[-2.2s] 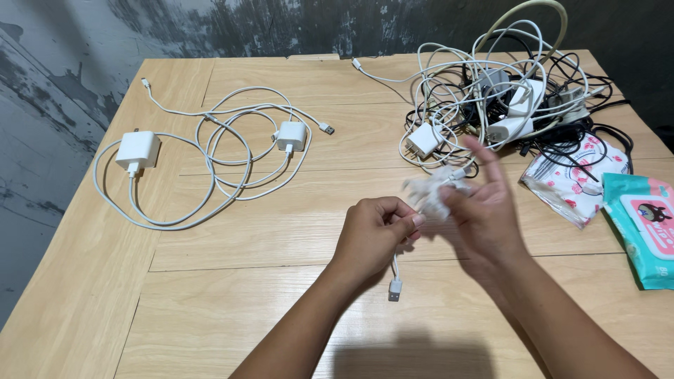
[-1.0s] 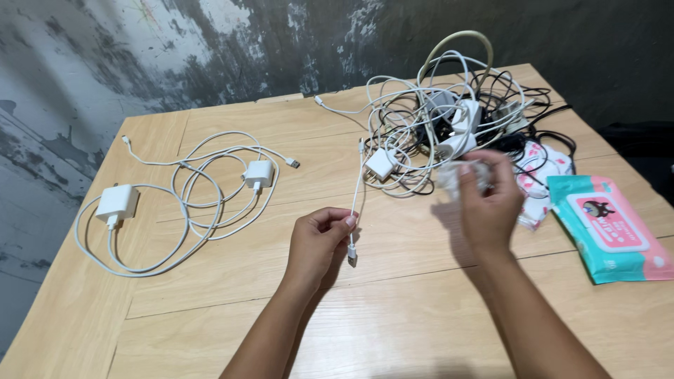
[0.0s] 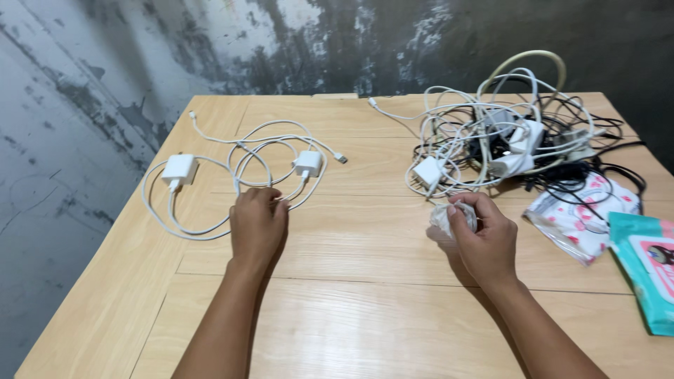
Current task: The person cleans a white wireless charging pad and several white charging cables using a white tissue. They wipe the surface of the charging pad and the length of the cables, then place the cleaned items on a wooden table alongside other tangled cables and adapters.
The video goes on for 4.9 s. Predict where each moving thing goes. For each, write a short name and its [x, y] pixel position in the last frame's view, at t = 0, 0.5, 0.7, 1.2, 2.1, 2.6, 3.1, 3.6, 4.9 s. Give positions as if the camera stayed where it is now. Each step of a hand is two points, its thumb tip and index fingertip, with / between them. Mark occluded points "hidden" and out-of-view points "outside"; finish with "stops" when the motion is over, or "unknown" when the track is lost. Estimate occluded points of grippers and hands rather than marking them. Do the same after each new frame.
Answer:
crumpled white tissue: [448, 221] [418, 247] [396, 270] [400, 253] [436, 228] [426, 225] [398, 258] [388, 286] [469, 177]
white charger with attached cable: [307, 163] [342, 214] [374, 236] [384, 193] [456, 160] [437, 154] [371, 203] [351, 257] [267, 245]
long white USB cable: [274, 168] [274, 180] [285, 188] [339, 186] stops
left hand: [284, 200]/[278, 193] [328, 210]/[326, 206] [376, 266]/[376, 255] [265, 224]/[254, 209] [316, 266]/[315, 239] [186, 189]/[176, 187] [241, 290]/[261, 213] [347, 266]/[348, 231] [264, 209]/[274, 220]
right hand: [453, 207]/[454, 201] [431, 224]/[414, 231] [413, 227]/[386, 248] [398, 225]/[389, 235] [455, 200]/[440, 198] [445, 199]/[428, 203] [395, 230]/[381, 235] [377, 259]/[365, 257] [486, 185]/[491, 169]

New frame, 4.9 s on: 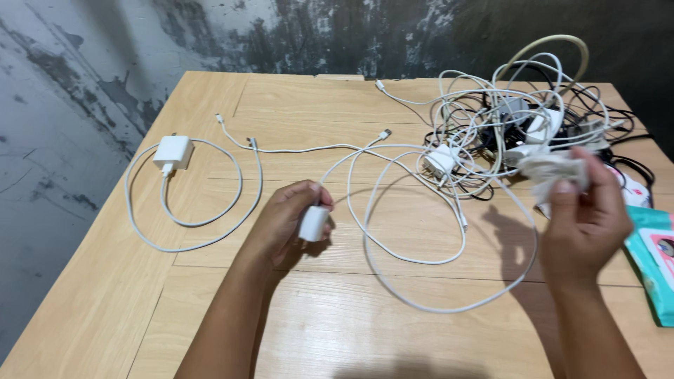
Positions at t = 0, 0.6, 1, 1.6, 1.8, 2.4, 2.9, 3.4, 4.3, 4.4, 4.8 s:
crumpled white tissue: [552, 174] [493, 190] [437, 215] [433, 258] [446, 244] [431, 252] [438, 255] [444, 248] [447, 245] [438, 254] [444, 250]
white charger with attached cable: [314, 223] [307, 222] [378, 240] [384, 241] [381, 233] [386, 256] [401, 248] [397, 235] [392, 232] [397, 243] [395, 243]
left hand: [316, 184]/[326, 197] [314, 193]/[322, 197] [405, 254]/[401, 226] [408, 251]/[398, 234] [410, 248]/[401, 225] [404, 230]/[401, 243] [415, 259]/[411, 221] [407, 254]/[404, 225] [404, 251]/[405, 225] [403, 254]/[408, 230] [409, 243]/[403, 219]
right hand: [573, 184]/[581, 166] [502, 197]/[503, 168] [448, 227]/[442, 203] [423, 250]/[413, 243] [430, 243]/[423, 235] [429, 249]/[420, 237] [429, 249]/[422, 226] [434, 246]/[428, 216] [432, 244]/[428, 213] [430, 248]/[425, 216] [436, 246]/[427, 211]

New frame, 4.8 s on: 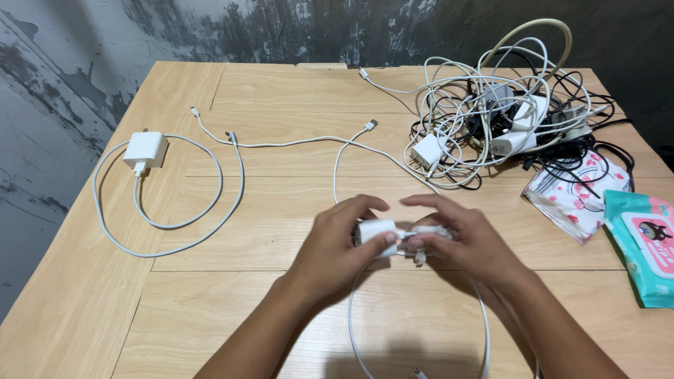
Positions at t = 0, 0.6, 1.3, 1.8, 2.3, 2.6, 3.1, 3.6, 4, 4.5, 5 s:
crumpled white tissue: [427, 239] [412, 237] [430, 236] [418, 245] [438, 230] [427, 236] [419, 235] [415, 237] [418, 242] [420, 234] [430, 222]
white charger with attached cable: [377, 235] [374, 224] [366, 213] [385, 233] [360, 213] [376, 222] [377, 225] [361, 236] [365, 237] [365, 231] [355, 221]
left hand: [391, 236]/[384, 210] [391, 237]/[385, 208] [384, 230]/[381, 206] [393, 236]/[392, 209] [381, 220]/[379, 202] [390, 234]/[395, 210] [389, 225]/[391, 206] [381, 231]/[378, 233] [384, 232]/[383, 235] [385, 229]/[385, 232] [377, 221]/[374, 229]
right hand: [419, 235]/[409, 200] [416, 231]/[399, 226] [421, 230]/[416, 223] [414, 236]/[410, 230] [430, 224]/[426, 217] [425, 231]/[420, 224] [420, 230]/[416, 223] [417, 227]/[411, 218] [420, 232]/[413, 224] [419, 231]/[413, 222] [428, 214]/[425, 206]

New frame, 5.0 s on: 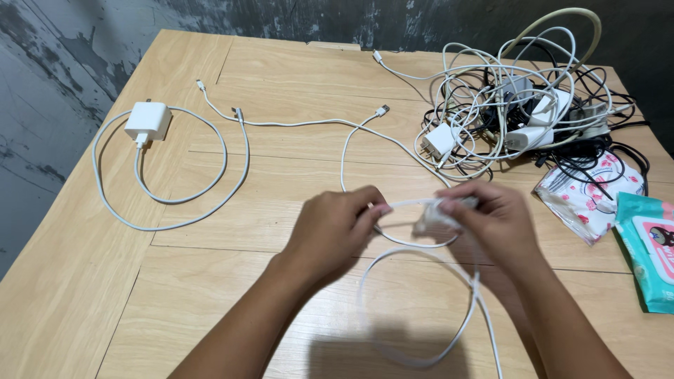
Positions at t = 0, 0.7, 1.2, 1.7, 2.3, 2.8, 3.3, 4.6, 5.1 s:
crumpled white tissue: [441, 217] [448, 211] [414, 238] [431, 220] [444, 217] [424, 228] [435, 215] [447, 207] [424, 228]
white charger with attached cable: [366, 211] [366, 215] [370, 231] [299, 221] [288, 222] [295, 222] [229, 216] [188, 231] [174, 223]
left hand: [392, 212]/[387, 220] [389, 218]/[389, 222] [393, 226]/[388, 230] [392, 217]/[391, 211] [389, 222]/[387, 225] [388, 223]/[387, 223] [375, 211]/[382, 191] [358, 205]/[374, 193] [398, 221]/[397, 221]
right hand: [441, 209]/[437, 200] [439, 214]/[433, 205] [421, 228]/[414, 223] [430, 219]/[427, 209] [434, 215]/[427, 207] [423, 221]/[414, 204] [435, 211]/[429, 197] [440, 206]/[438, 171] [429, 223]/[416, 192]

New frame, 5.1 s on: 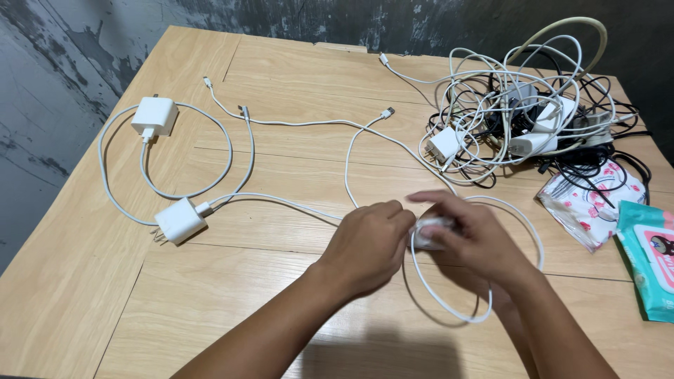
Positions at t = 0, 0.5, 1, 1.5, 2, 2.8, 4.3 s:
crumpled white tissue: [429, 233] [446, 219] [449, 211] [442, 221] [431, 231] [435, 219] [438, 223]
left hand: [404, 225]/[403, 225] [393, 218]/[394, 219] [392, 218]/[395, 218] [388, 218]/[393, 216] [405, 223]/[409, 219] [406, 220]/[404, 220] [388, 211]/[390, 217]
right hand: [433, 228]/[421, 196] [444, 216]/[440, 179] [442, 214]/[439, 177] [441, 212]/[440, 175] [435, 223]/[430, 185] [441, 217]/[431, 184] [437, 212]/[432, 207]

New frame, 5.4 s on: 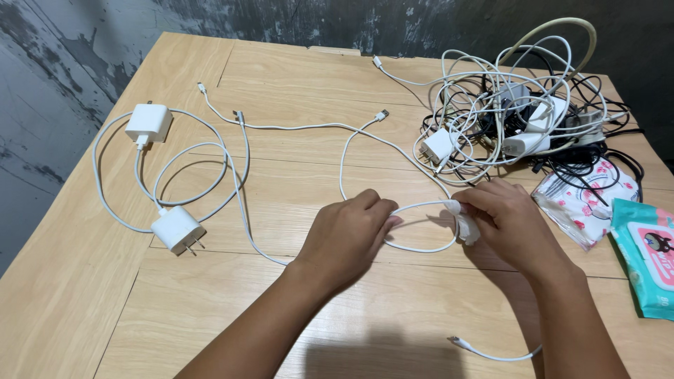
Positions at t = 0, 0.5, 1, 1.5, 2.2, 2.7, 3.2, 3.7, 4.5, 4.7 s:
crumpled white tissue: [460, 222] [453, 223] [420, 240] [433, 236] [443, 219] [418, 241] [430, 233] [439, 228] [446, 223] [435, 226]
white charger with attached cable: [177, 230] [171, 233] [174, 230] [174, 233] [165, 236] [174, 234] [170, 236] [161, 245] [152, 244] [153, 243]
left hand: [395, 221]/[392, 211] [379, 219]/[372, 228] [390, 226]/[382, 236] [373, 222]/[367, 227] [383, 220]/[382, 223] [393, 227]/[392, 227] [389, 222]/[391, 220] [382, 219]/[378, 228] stops
right hand: [463, 211]/[455, 199] [443, 212]/[438, 206] [424, 230]/[417, 219] [436, 222]/[428, 212] [438, 220]/[434, 207] [422, 235]/[416, 224] [437, 223]/[428, 212] [435, 219]/[426, 210] [439, 212]/[435, 204] [438, 212]/[434, 205]

